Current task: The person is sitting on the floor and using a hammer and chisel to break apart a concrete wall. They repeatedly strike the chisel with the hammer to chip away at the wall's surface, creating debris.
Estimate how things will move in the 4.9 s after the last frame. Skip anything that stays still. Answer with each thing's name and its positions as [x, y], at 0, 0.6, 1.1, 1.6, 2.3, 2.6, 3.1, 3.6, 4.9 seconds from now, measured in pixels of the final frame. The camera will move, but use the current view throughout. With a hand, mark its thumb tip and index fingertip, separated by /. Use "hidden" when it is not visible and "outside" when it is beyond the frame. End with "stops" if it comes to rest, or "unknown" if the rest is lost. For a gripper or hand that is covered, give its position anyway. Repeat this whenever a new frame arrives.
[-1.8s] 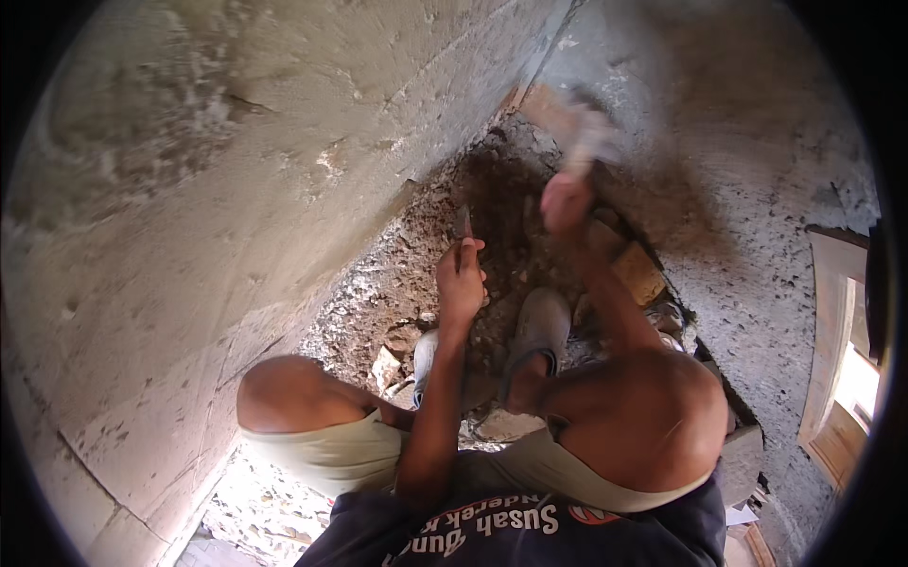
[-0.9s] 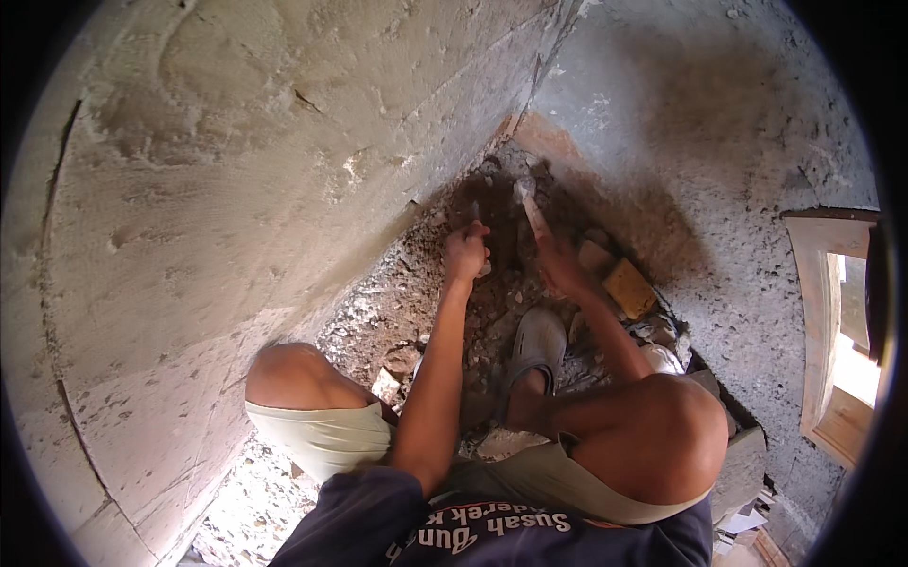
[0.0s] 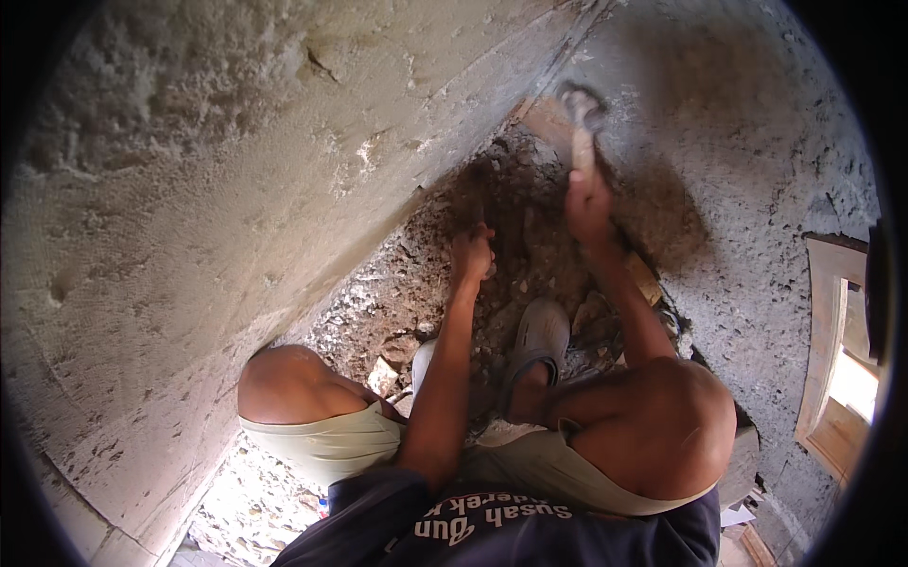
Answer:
hammer with wooden handle: [583, 139] [592, 156] [602, 138] [579, 160] [611, 256] [595, 263] [568, 255] [530, 249] [599, 265]
dark metal chisel: [484, 235] [480, 236] [487, 232] [488, 230] [528, 182] [537, 172] [536, 161] [539, 164] [554, 157]
left hand: [482, 225]/[494, 233] [480, 225]/[490, 229] [484, 214]/[494, 221] [481, 215]/[493, 225] [528, 164]/[543, 175] [535, 154]/[553, 164] [535, 149]/[547, 161] [538, 144]/[544, 156] [545, 138]/[554, 144]
right hand: [572, 175]/[569, 179] [569, 180]/[565, 180] [590, 180]/[579, 183] [567, 200]/[556, 213] [596, 268]/[607, 260] [593, 278]/[606, 269] [589, 275]/[599, 259] [563, 253]/[569, 243] [591, 236]/[597, 233]

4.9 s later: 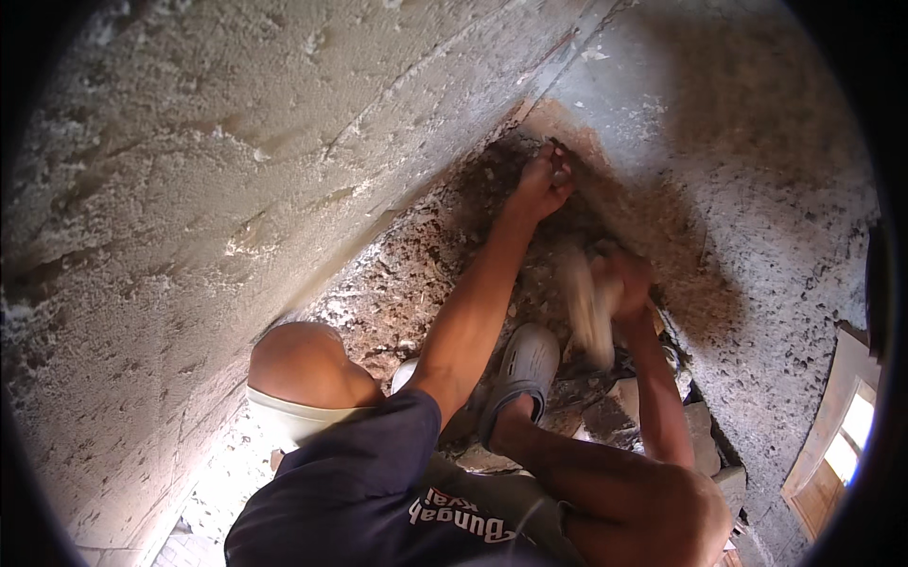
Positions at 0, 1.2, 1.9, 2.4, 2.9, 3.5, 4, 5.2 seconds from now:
hammer with wooden handle: [596, 301] [567, 282] [542, 338] [570, 259] [561, 266] [555, 393] [583, 317] [561, 260]
dark metal chisel: [556, 167] [548, 187] [545, 195] [545, 189] [550, 181] [555, 175] [553, 175] [548, 184]
left hand: [546, 144]/[556, 152] [550, 165]/[557, 189] [551, 170]/[552, 191] [549, 162]/[552, 183] [554, 156]/[557, 176] [555, 154]/[561, 171] [555, 153]/[558, 171] [553, 168]/[556, 190]
right hand: [590, 267]/[597, 263] [587, 301]/[601, 293] [569, 338]/[581, 323] [588, 290]/[598, 279] [588, 292]/[601, 280] [576, 325]/[591, 321] [594, 275]/[608, 272] [586, 289]/[597, 273]

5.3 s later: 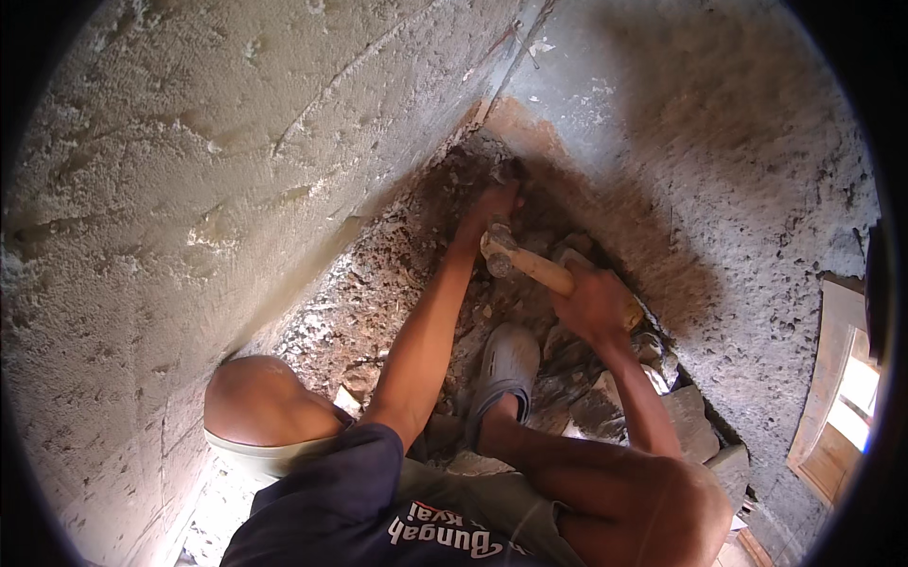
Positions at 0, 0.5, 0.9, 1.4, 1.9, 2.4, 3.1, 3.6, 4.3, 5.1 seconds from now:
hammer with wooden handle: [531, 264] [556, 288] [558, 292] [586, 319] [556, 209] [580, 263] [569, 281] [572, 286] [511, 329] [516, 358]
dark metal chisel: [508, 184] [524, 168] [528, 170] [528, 163] hidden hidden hidden [525, 217] [526, 206] [524, 207]
left hand: [517, 178]/[516, 203] [518, 148]/[526, 158] [522, 150]/[530, 163] [523, 142]/[528, 153] [518, 139]/[528, 153] [522, 181]/[533, 200] [533, 183]/[527, 199] [522, 195]/[530, 221] [534, 176]/[533, 199] [533, 179]/[529, 200]
right hand: [558, 292]/[568, 273] [561, 285]/[575, 282] [561, 266]/[566, 260] [565, 271]/[575, 269] [569, 243]/[579, 245] [581, 288]/[594, 281] [584, 310]/[589, 301] [586, 316]/[591, 306] [543, 326]/[548, 312] [553, 334]/[555, 320]

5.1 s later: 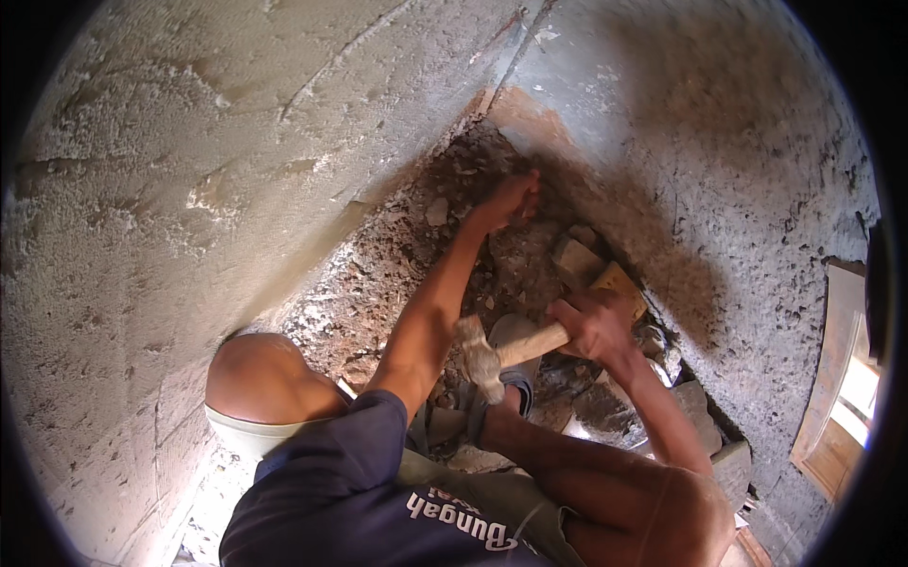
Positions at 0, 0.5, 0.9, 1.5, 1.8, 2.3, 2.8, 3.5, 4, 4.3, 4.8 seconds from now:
hammer with wooden handle: [519, 349] [548, 293] [562, 261] [546, 314] [567, 252] [556, 272] [545, 272] [520, 290] [532, 249] [537, 235] [546, 263]
dark metal chisel: [526, 198] [528, 195] [529, 193] [529, 189] [529, 189] [518, 194] [518, 174] [509, 173] [514, 167] [518, 170] [534, 167]
left hand: [536, 170]/[532, 191] [536, 169]/[534, 188] [538, 166]/[535, 184] [537, 164]/[536, 182] [536, 160]/[536, 177] [516, 170]/[527, 187] [514, 159]/[530, 169] [507, 160]/[524, 174] [514, 158]/[527, 173] [521, 158]/[530, 171] [532, 145]/[541, 160]
right hand: [556, 325]/[559, 311] [577, 299]/[593, 287] [580, 291]/[590, 282] [581, 304]/[591, 297] [588, 279]/[604, 272] [583, 291]/[593, 277] [581, 288]/[589, 275] [568, 303]/[570, 283] [571, 285]/[576, 267] [576, 263]/[585, 257] [584, 291]/[594, 281]

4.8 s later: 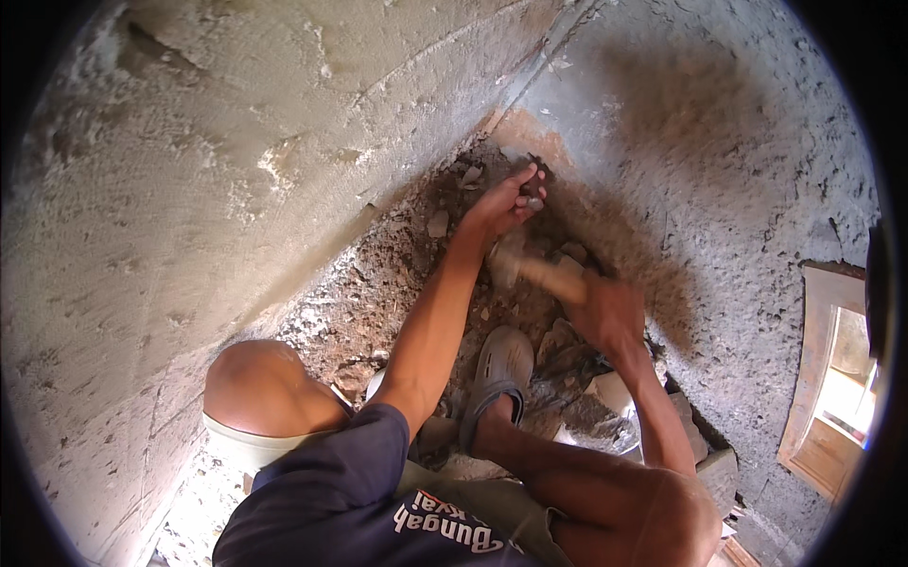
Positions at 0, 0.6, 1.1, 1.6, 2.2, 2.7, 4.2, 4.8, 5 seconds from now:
hammer with wooden handle: [543, 275] [549, 346] [564, 234] [544, 241] [528, 317] [549, 239] [540, 288] [552, 343] [542, 268]
dark metal chisel: [533, 186] [524, 184] [521, 183] [518, 185] [524, 169] [515, 180] [531, 204] [526, 199] [528, 197]
left hand: [533, 165]/[540, 180] [526, 165]/[533, 179] [525, 168]/[532, 180] [523, 164]/[529, 176] [522, 149]/[532, 159] [515, 167]/[526, 176] [538, 185]/[536, 195] stops
right hand: [578, 302]/[588, 293] [562, 310]/[575, 302] [584, 262]/[600, 264] [574, 272]/[584, 265] [557, 295]/[566, 278] [571, 272]/[577, 261] [569, 299]/[576, 288] [559, 298]/[568, 289] [570, 291]/[581, 279]

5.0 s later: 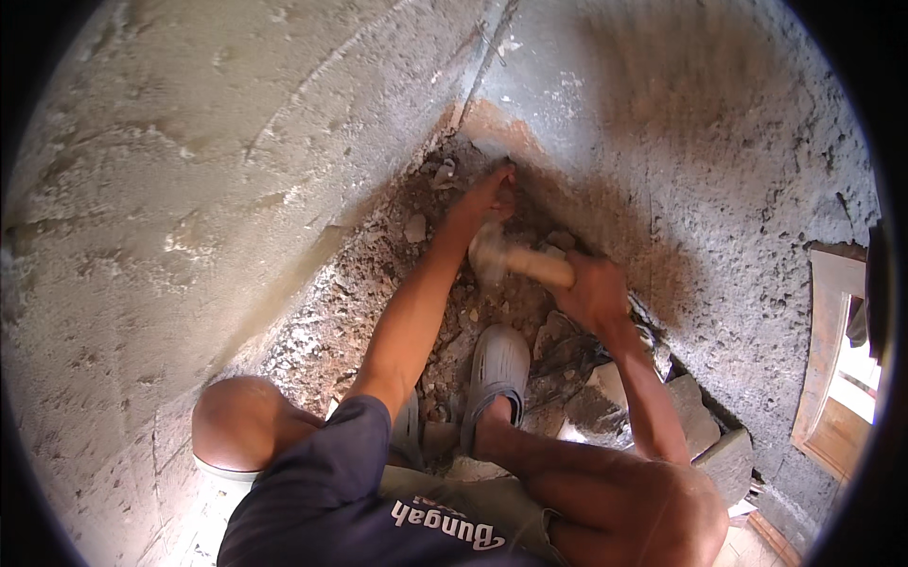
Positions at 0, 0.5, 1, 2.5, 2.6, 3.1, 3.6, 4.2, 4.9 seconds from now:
hammer with wooden handle: [525, 262] [505, 325] [511, 390] [551, 281] [547, 281] [498, 324] [519, 240] [526, 256] [534, 200]
dark metal chisel: [505, 189] [502, 187] [497, 185] [480, 215] [484, 200] [488, 176] [496, 168] stops
left hand: [514, 170]/[511, 182] [510, 167]/[506, 180] [507, 169]/[502, 181] [483, 190]/[493, 207] [486, 175]/[500, 193] [490, 159]/[499, 176] [498, 147]/[508, 159] [496, 144]/[509, 156] [488, 156]/[506, 159]
right hand: [557, 284]/[567, 270] [546, 292]/[557, 285] [535, 297]/[546, 290] [570, 301]/[576, 293] [567, 300]/[574, 292] [535, 294]/[540, 283] [548, 254]/[556, 250] [547, 261]/[558, 254] [559, 236]/[571, 233]

